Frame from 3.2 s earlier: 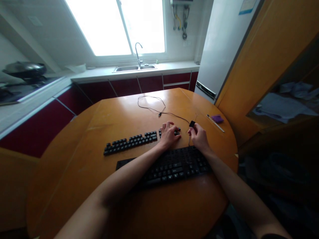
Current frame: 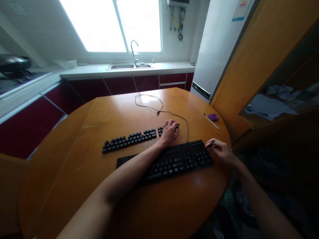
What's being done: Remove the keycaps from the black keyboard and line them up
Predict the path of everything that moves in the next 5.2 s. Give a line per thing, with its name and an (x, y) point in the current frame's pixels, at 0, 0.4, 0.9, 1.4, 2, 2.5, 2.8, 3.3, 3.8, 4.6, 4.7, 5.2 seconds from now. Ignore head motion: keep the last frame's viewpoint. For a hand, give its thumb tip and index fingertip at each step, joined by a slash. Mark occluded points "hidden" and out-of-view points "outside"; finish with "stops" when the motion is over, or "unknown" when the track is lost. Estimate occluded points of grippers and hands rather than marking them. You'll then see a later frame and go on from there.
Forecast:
black wire keycap puller: (210, 144) (213, 136) (188, 120) (185, 124) (189, 122) (190, 123) (194, 121) (195, 121) (194, 121) (193, 122) (192, 122) (174, 130)
long black keycap: hidden (211, 147) (184, 129) (183, 128) (186, 131) (187, 133) (180, 131) stops
left hand: (178, 128)/(180, 126) (179, 129)/(180, 126) (186, 133)/(185, 124) (185, 132)/(183, 124) (184, 135)/(187, 128) (187, 138)/(187, 130) (181, 136)/(180, 131) (180, 135)/(180, 127) (181, 134)/(181, 126) (147, 133)/(149, 133) (132, 141)/(134, 141) (122, 164)/(125, 160)
right hand: (208, 148)/(206, 148) (211, 139)/(208, 143) (186, 122)/(185, 124) (184, 125)/(182, 127) (187, 124)/(186, 128) (189, 124)/(188, 128) (192, 122)/(190, 126) (192, 121)/(190, 126) (191, 122)/(190, 126) (189, 123)/(189, 127) (190, 123)/(189, 127) (170, 134)/(172, 138)

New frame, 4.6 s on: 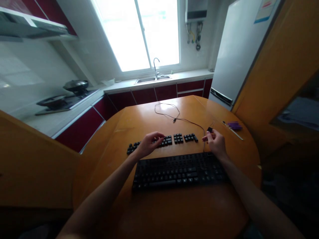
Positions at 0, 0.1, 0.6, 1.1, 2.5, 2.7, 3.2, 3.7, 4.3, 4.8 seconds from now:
black wire keycap puller: (210, 129) (210, 130) (189, 138) (152, 148) (153, 155) stops
wide black keycap: hidden hidden hidden hidden (132, 173) (126, 159) (129, 159) stops
left hand: (164, 139)/(165, 139) (151, 144)/(152, 145) (142, 165)/(145, 162) (139, 180)/(141, 175) (134, 174)/(136, 173) (128, 160)/(126, 159) (131, 159)/(129, 158) (132, 159)/(128, 158) (128, 158)/(130, 157) (130, 158)/(127, 155)
right hand: (206, 131)/(205, 135) (206, 131)/(206, 135) (185, 141)/(187, 145) (150, 153)/(154, 157) (152, 158)/(153, 164) stops

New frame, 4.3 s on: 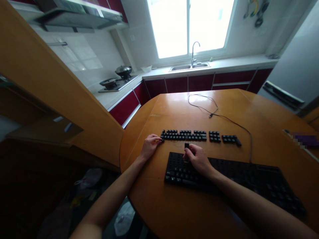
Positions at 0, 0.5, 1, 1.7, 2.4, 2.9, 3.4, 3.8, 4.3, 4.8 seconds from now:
black wire keycap puller: (187, 146) (187, 146) (186, 146) (185, 147) (180, 157) (176, 165) (178, 159) (179, 159) (181, 153) (182, 154)
left hand: (162, 141)/(162, 140) (162, 141)/(159, 138) (162, 139)/(158, 137) (178, 174)/(176, 167) (174, 159)/(173, 162) (174, 159)/(173, 163) (176, 170)/(175, 166) (178, 172)/(175, 168) (178, 168)/(176, 166) (178, 163)/(177, 159)
right hand: (185, 148)/(186, 156) (185, 148)/(186, 156) (185, 149)/(186, 156) (184, 149)/(185, 156) (178, 162)/(179, 168) (176, 170)/(171, 171) (178, 164)/(179, 169) (179, 164)/(179, 169) (181, 157)/(181, 162) (180, 157)/(178, 158)

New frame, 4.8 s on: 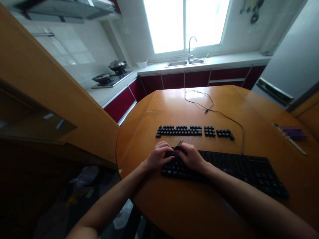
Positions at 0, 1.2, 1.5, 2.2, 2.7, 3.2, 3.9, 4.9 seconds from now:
black wire keycap puller: (178, 148) (178, 146) (179, 145) (180, 142) (180, 144) (180, 143) (180, 143) (174, 154)
small black keycap: (173, 153) (175, 152) (176, 153) (161, 134) (162, 137) (161, 136) (160, 135) hidden
left hand: (174, 157)/(173, 153) (175, 156)/(175, 150) (175, 158)/(177, 154) (163, 137)/(163, 134) (163, 139)/(163, 136) (163, 137)/(160, 135) (162, 137)/(159, 135) (165, 135)/(164, 136)
right hand: (176, 151)/(174, 153) (177, 150)/(178, 152) (178, 148)/(179, 151) (179, 146)/(180, 150) (179, 147)/(181, 151) (178, 147)/(181, 151) (179, 147)/(180, 151) (175, 158)/(179, 162)

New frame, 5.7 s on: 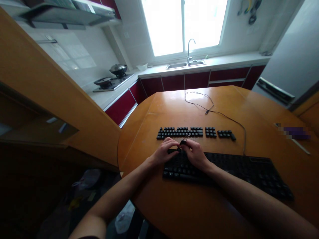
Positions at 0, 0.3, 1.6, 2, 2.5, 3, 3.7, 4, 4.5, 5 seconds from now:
black wire keycap puller: (183, 143) (183, 142) (184, 141) (184, 141) (184, 141) (183, 145) (179, 151) (185, 141) stops
small black keycap: (179, 149) (180, 150) (167, 139) (166, 138) stops
left hand: (179, 153)/(180, 146) (179, 153)/(179, 147) (168, 142)/(168, 137) (167, 140)/(165, 133) (167, 139)/(165, 131) (167, 137)/(166, 132) (167, 137)/(168, 134) (176, 146)/(176, 142) (180, 153)/(181, 149) (180, 152)/(181, 147)
right hand: (181, 145)/(180, 148) (182, 145)/(181, 148) (182, 144)/(182, 149) (182, 144)/(182, 149) (182, 144)/(182, 149) (181, 148)/(185, 154) (180, 154)/(184, 159) (183, 144)/(184, 149) stops

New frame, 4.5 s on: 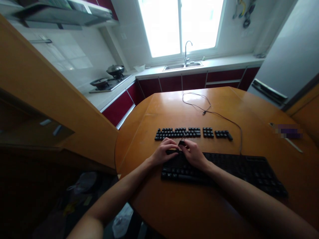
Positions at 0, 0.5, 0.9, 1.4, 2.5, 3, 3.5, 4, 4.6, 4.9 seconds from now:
black wire keycap puller: (181, 143) (182, 142) (180, 145) (177, 149) (182, 141) (183, 140) (182, 141) (183, 141) (182, 142) (184, 156)
small black keycap: (178, 151) (178, 151) (176, 150) (171, 152) (178, 153) (167, 140) (166, 138) stops
left hand: (178, 154)/(179, 149) (178, 153)/(179, 148) (178, 154)/(178, 141) (179, 154)/(181, 143) (179, 156)/(180, 151) (168, 142)/(168, 139) (168, 141)/(166, 134) (169, 140)/(165, 132) (168, 138)/(163, 131) (166, 136)/(166, 132)
right hand: (180, 146)/(180, 150) (180, 145)/(179, 148) (179, 148)/(175, 147) (178, 152)/(174, 152) (181, 145)/(180, 150) (181, 144)/(181, 149) (181, 144)/(180, 150) (181, 144)/(181, 149) (181, 146)/(182, 152) (185, 160)/(189, 166)

